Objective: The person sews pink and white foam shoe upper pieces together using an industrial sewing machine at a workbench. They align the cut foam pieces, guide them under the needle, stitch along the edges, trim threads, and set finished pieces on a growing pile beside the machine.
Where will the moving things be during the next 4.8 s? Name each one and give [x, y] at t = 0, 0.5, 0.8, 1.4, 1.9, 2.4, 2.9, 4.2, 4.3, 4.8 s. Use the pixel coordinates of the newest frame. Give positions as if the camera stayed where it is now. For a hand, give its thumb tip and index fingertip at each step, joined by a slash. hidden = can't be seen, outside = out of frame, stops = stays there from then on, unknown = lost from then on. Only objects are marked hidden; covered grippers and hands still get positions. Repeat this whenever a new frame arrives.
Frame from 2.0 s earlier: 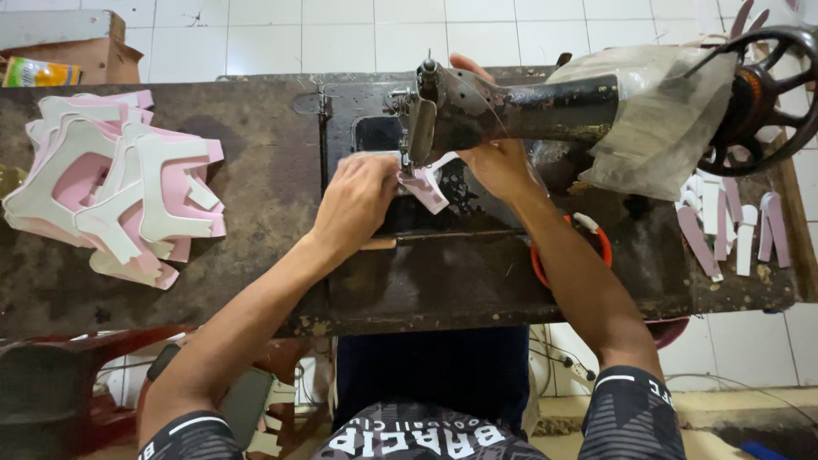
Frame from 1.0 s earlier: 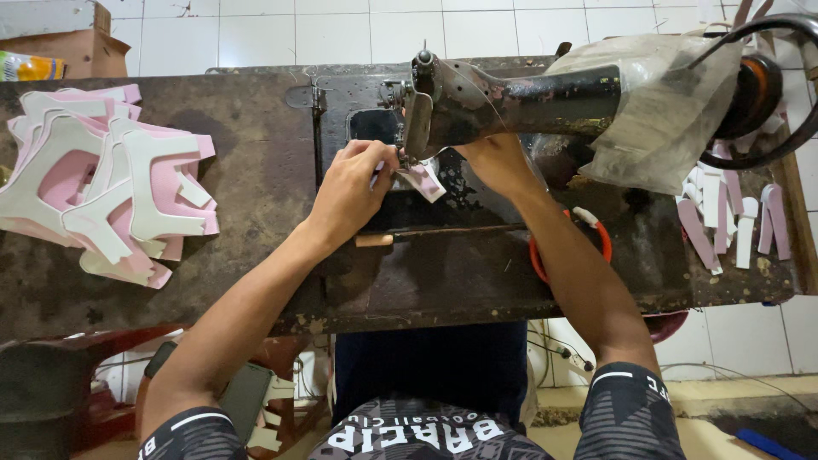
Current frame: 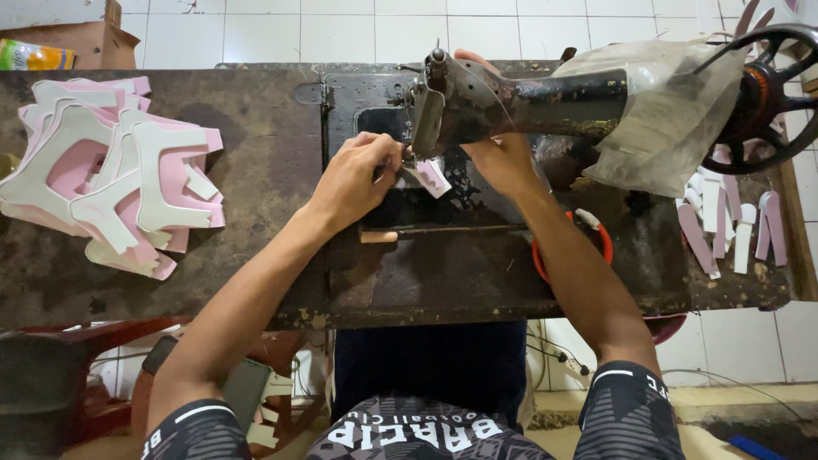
pink and white foam shoe upper with strap: [423, 172] [395, 149] [393, 146] [396, 146] [394, 146] [395, 145] [393, 139] stops
left hand: [394, 167]/[392, 163] [406, 186]/[399, 152] [406, 186]/[394, 165] [405, 191]/[409, 176] [407, 188]/[394, 160] [407, 184]/[394, 148] [370, 111]/[360, 93] [384, 93]/[372, 91] [384, 94]/[373, 93] [374, 91]/[367, 88]
right hand: [450, 128]/[448, 107] [444, 117]/[463, 68] [505, 174]/[492, 157] [799, 44]/[799, 40] [596, 152]/[611, 141] [449, 113]/[446, 81] [438, 154]/[445, 139] [372, 77]/[375, 85] [371, 70]/[373, 79] [418, 65]/[415, 57]

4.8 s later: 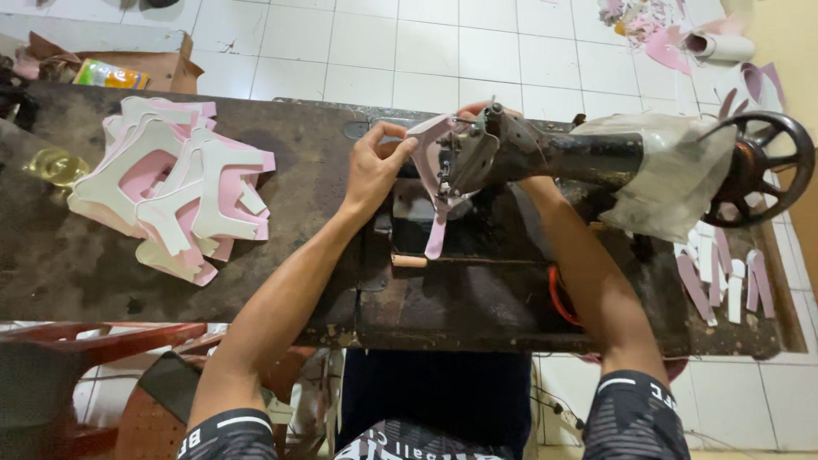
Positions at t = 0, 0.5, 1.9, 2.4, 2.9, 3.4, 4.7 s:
left hand: [418, 136]/[410, 133] [432, 226]/[432, 189] [436, 228]/[425, 213] [439, 225]/[432, 187] [433, 226]/[431, 184] [435, 241]/[432, 186] [446, 231]/[442, 172]
right hand: [458, 119]/[454, 112] [461, 232]/[457, 218] [459, 234]/[453, 218] [459, 234]/[454, 218] [458, 234]/[454, 219] [467, 213]/[471, 204] [466, 167]/[461, 176]

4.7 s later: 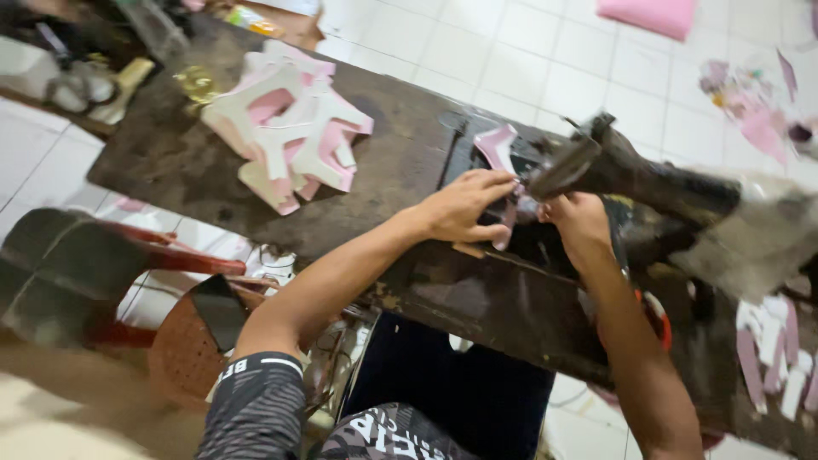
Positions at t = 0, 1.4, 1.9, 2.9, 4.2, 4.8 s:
left hand: [510, 234]/[522, 179] [450, 250]/[447, 241] [452, 258]/[449, 249] [454, 267]/[451, 257] [505, 226]/[509, 188] [506, 226]/[510, 188]
right hand: [544, 182]/[536, 191] [461, 250]/[456, 237] [464, 253]/[461, 245] [461, 264]/[459, 256] [531, 210]/[539, 215] [535, 207]/[542, 209]

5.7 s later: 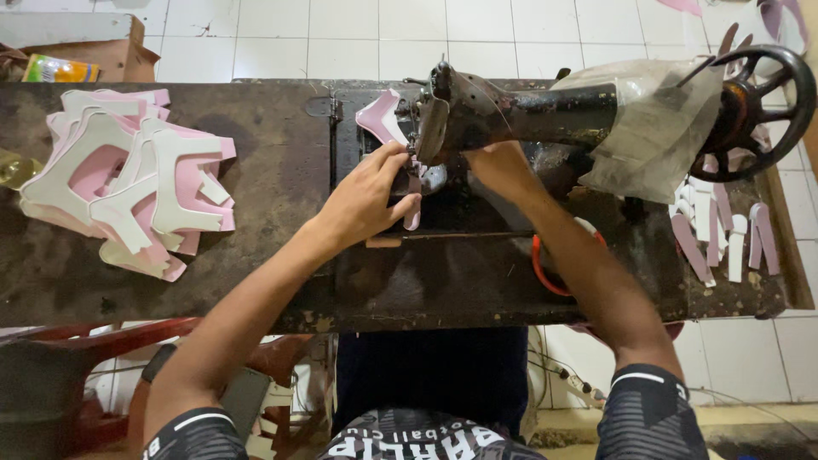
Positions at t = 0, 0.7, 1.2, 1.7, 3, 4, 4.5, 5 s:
pink and white foam shoe upper with strap: [396, 141] [395, 137] [396, 123] [392, 112] [333, 220] [430, 252] [435, 244] [433, 224]
left hand: [416, 199]/[406, 154] [410, 207]/[405, 160] [405, 196]/[407, 157] [408, 185]/[413, 152] [406, 211]/[397, 182] [412, 229]/[413, 195] [414, 223]/[411, 190] [410, 208]/[394, 161]
right hand: [456, 144]/[447, 136] [461, 150]/[450, 147] [460, 151]/[448, 150] [458, 151]/[448, 148] [462, 153]/[449, 151] [449, 177]/[453, 178] [444, 205]/[429, 189] [442, 204]/[426, 189]

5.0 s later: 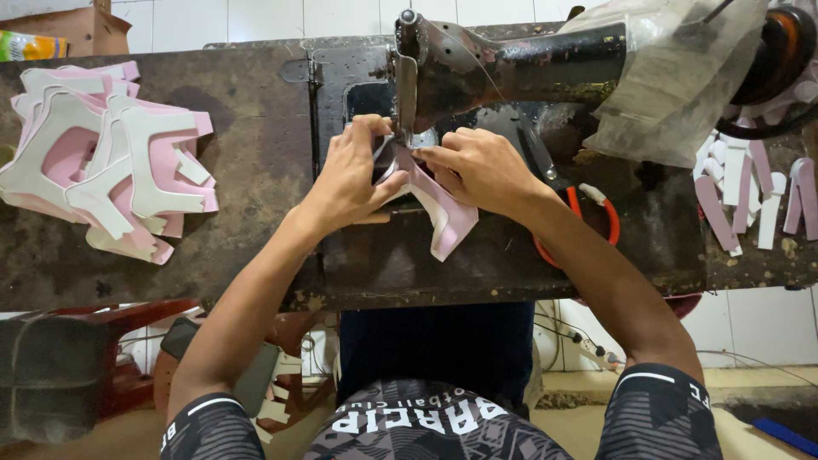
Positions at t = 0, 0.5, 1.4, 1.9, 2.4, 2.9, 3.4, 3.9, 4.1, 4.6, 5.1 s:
pink and white foam shoe upper with strap: [428, 192] [426, 181] [430, 160] [431, 149] [430, 151] [380, 216] [362, 183] [338, 155] [335, 144] [350, 144] [349, 141]
black spoked sewing machine handwheel: [782, 54] [782, 54] [816, 40] [807, 41] [811, 37] [809, 36] [779, 49] stops
small white folded tab: hidden hidden hidden hidden hidden hidden hidden [491, 202] [446, 158] [416, 158] [411, 154]
left hand: [402, 176]/[381, 125] [401, 158]/[376, 121] [405, 74]/[399, 47] [398, 149]/[376, 138] [407, 170]/[388, 172] [353, 241]/[336, 247] [333, 199]/[317, 177] [405, 180]/[393, 156] [410, 174]/[396, 153] [407, 192]/[394, 182] [399, 190]/[407, 159]
right hand: [436, 171]/[417, 154] [478, 167]/[473, 157] outside [440, 84]/[438, 53] outside outside outside [517, 216]/[527, 206] [463, 169]/[461, 153] [426, 153]/[435, 154] [423, 159]/[439, 154]

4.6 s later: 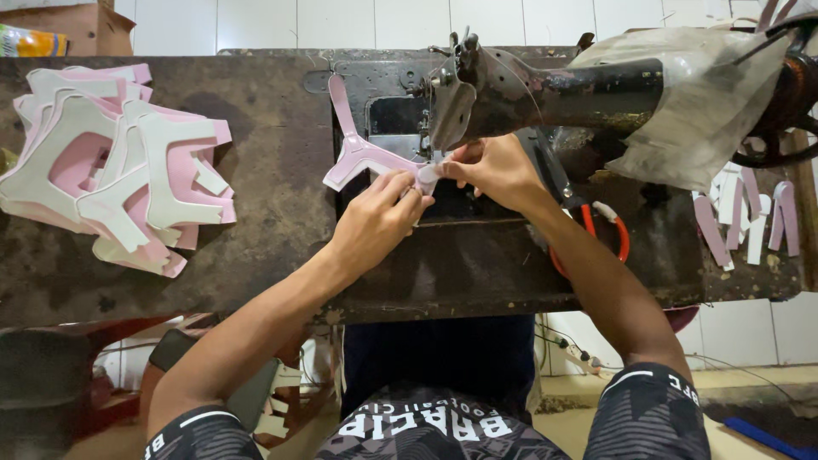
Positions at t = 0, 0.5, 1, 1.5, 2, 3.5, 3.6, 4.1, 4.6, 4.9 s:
pink and white foam shoe upper with strap: [368, 157] [368, 154] [368, 137] [380, 114] [379, 94] stops
left hand: [427, 207]/[414, 197] [419, 205]/[429, 175] [409, 223]/[431, 163] [414, 183]/[423, 166] [411, 167]/[418, 154] [414, 165]/[418, 146] stops
right hand: [442, 168]/[449, 169] [443, 175]/[457, 171] outside/[817, 30] [646, 136]/[653, 136] [458, 94]/[452, 75] [431, 174]/[465, 167] stops

